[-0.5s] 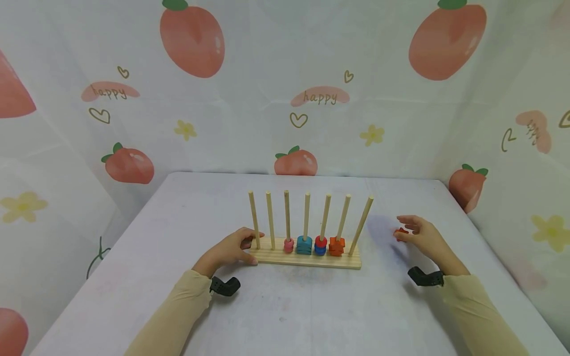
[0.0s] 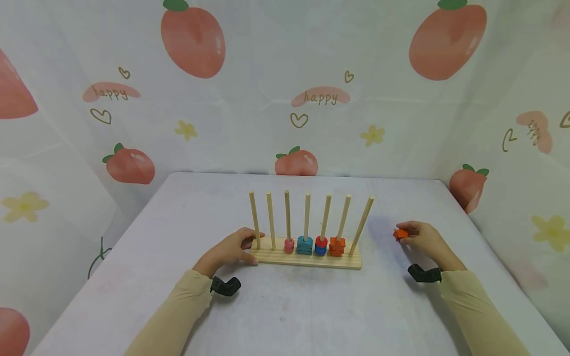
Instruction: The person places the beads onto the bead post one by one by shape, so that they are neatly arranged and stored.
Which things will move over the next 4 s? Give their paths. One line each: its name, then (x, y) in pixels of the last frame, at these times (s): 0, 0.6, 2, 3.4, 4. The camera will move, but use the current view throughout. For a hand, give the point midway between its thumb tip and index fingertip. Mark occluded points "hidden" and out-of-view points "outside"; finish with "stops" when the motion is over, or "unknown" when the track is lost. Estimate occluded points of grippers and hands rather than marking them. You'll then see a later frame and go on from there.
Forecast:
orange star-shaped bead: (401, 234) (394, 220) (377, 184) (351, 193) (344, 216)
right hand: (399, 237) (394, 220) (378, 181) (349, 194) (342, 220)

